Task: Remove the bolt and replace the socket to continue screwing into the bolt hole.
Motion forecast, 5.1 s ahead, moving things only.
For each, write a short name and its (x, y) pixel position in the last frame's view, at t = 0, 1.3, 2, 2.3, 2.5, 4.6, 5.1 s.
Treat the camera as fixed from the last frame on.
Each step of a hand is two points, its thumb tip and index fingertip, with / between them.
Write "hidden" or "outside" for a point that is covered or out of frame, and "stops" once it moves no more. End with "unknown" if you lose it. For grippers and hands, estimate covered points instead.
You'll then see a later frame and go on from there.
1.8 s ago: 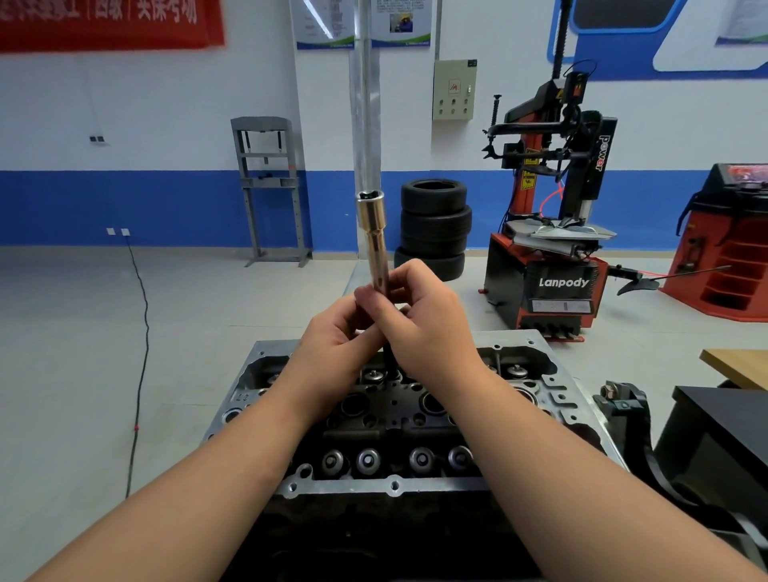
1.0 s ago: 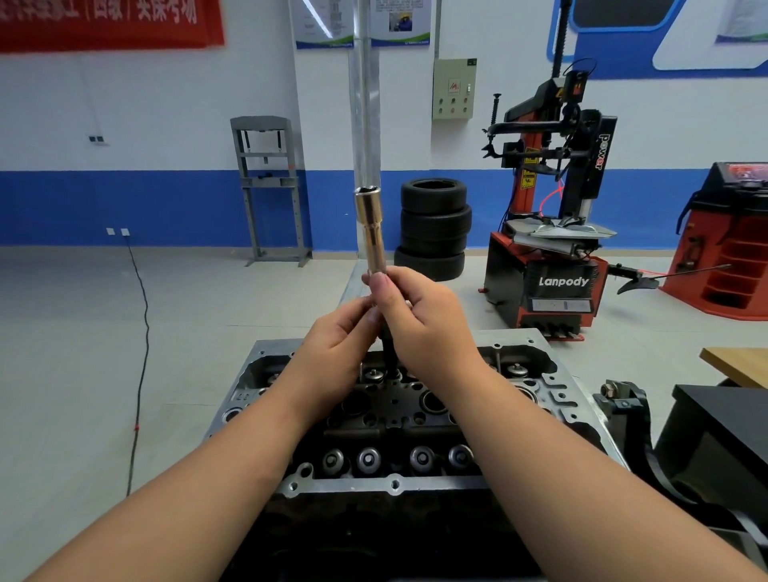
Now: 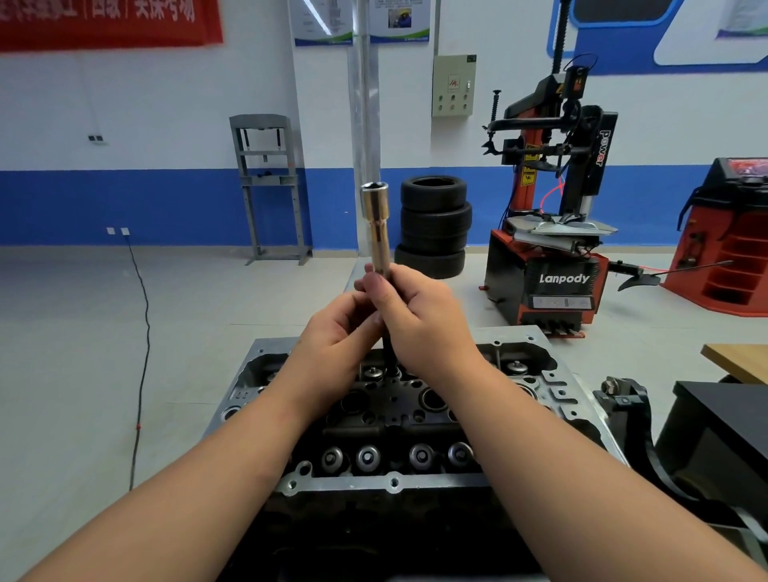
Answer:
chrome socket extension bar with black bit: (382, 264) (375, 265) (376, 273) (373, 254) (368, 239) hidden hidden
left hand: (389, 302)/(400, 292) (386, 302)/(399, 284) (405, 307)/(406, 308) (401, 284)/(396, 292) (395, 268)/(389, 278) unknown
right hand: (367, 274)/(360, 290) (370, 278)/(362, 279) (387, 265)/(366, 274) (413, 251)/(395, 285) (394, 308)/(394, 336) unknown

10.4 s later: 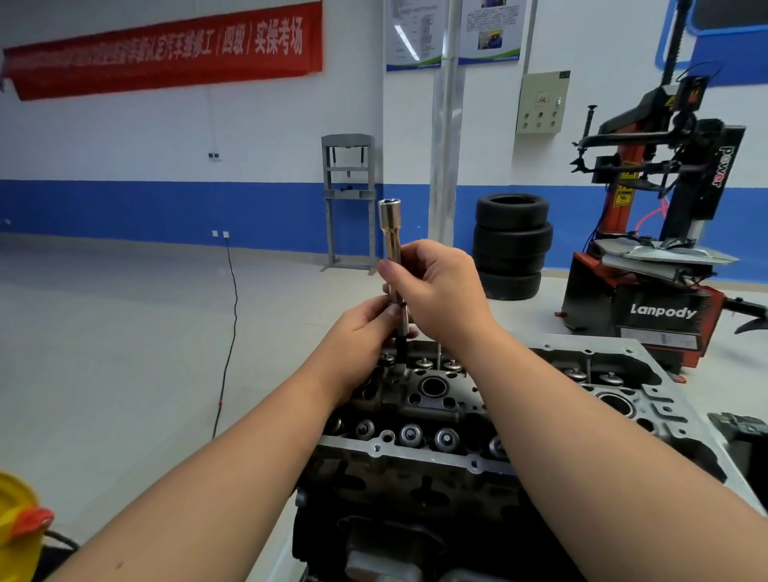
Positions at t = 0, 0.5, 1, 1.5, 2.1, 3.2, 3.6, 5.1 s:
left hand: (397, 303)/(416, 307) (403, 299)/(413, 302) (401, 301)/(412, 300) (404, 299)/(414, 298) (399, 298)/(408, 306) (405, 303)/(404, 302) (417, 307)/(402, 306) (391, 298)/(408, 300)
right hand: (382, 261)/(387, 266) (380, 255)/(381, 262) (382, 254)/(385, 259) (384, 252)/(382, 258) (382, 245)/(380, 248) (377, 252)/(389, 259) (372, 253)/(388, 258) (383, 247)/(377, 246)

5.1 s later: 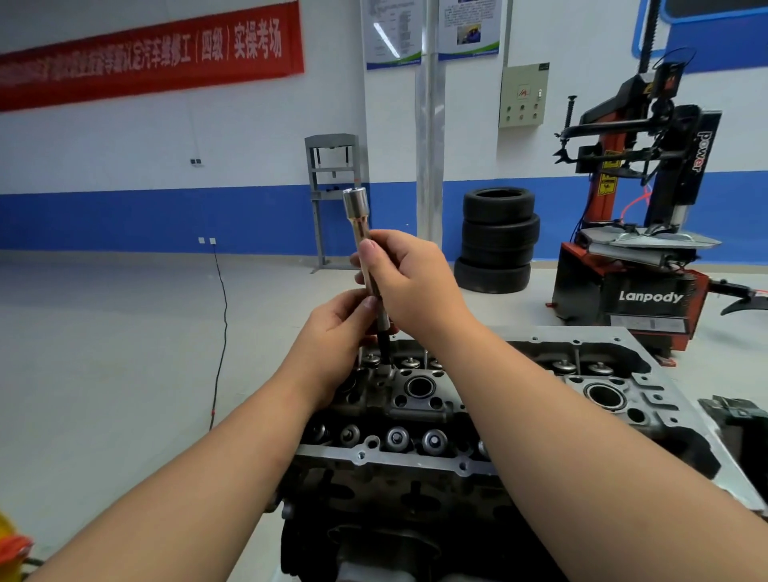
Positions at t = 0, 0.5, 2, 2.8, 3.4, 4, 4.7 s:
chrome socket extension bar with black bit: (370, 278) (372, 277) (372, 277) (371, 277) (370, 275) (375, 271) (368, 262)
left hand: (373, 297)/(390, 299) (386, 306)/(384, 304) (379, 296)/(389, 293) stops
right hand: (360, 245)/(354, 244) (350, 247)/(359, 242) (362, 247)/(360, 217) (359, 245)/(358, 230) (357, 244)/(360, 206) (356, 244)/(361, 253) (346, 252)/(353, 217)

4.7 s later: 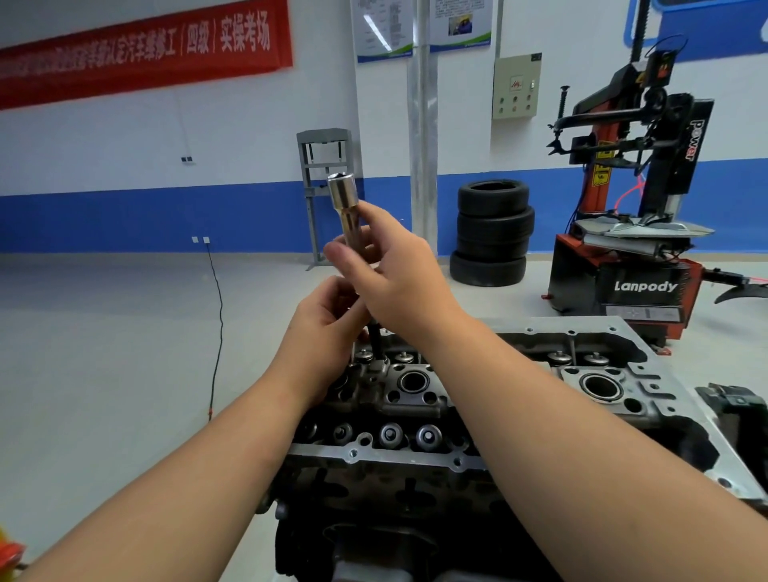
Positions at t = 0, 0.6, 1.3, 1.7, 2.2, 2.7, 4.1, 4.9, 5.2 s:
right hand: (334, 245)/(340, 209) (349, 238)/(346, 208) (342, 242)/(346, 234) (340, 243)/(348, 237) (350, 235)/(345, 222) (351, 236)/(361, 180) (336, 239)/(346, 208) (340, 238)/(349, 199) (347, 237)/(358, 181)

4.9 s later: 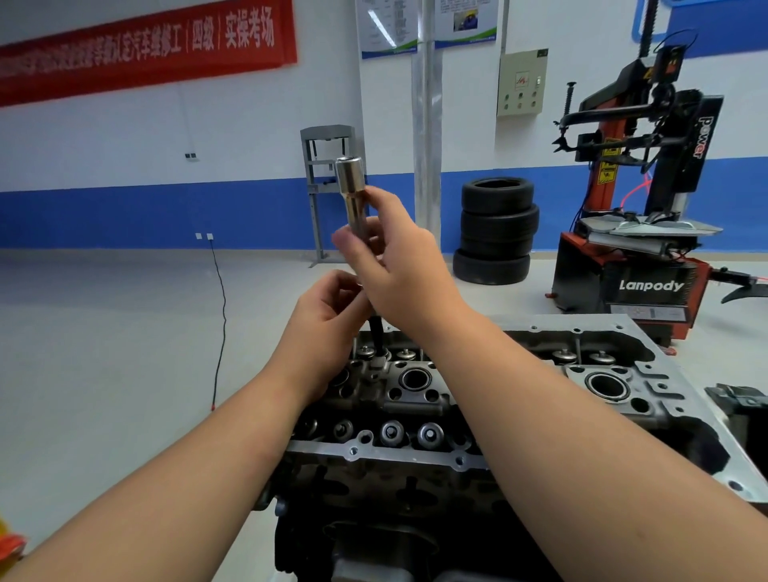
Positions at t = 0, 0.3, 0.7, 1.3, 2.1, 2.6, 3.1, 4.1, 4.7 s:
left hand: (374, 283)/(379, 287) (366, 276)/(386, 280) (369, 279)/(387, 280) (378, 286)/(378, 283) (374, 286)/(374, 285) (368, 277)/(382, 279) (364, 274)/(389, 276) (375, 282)/(383, 278) (369, 280)/(383, 281)
right hand: (342, 233)/(351, 192) (349, 232)/(360, 175) (349, 231)/(364, 175) (336, 243)/(346, 205) (341, 240)/(348, 223) (349, 232)/(353, 206) (350, 232)/(354, 193) (338, 236)/(348, 185) (350, 231)/(354, 236)

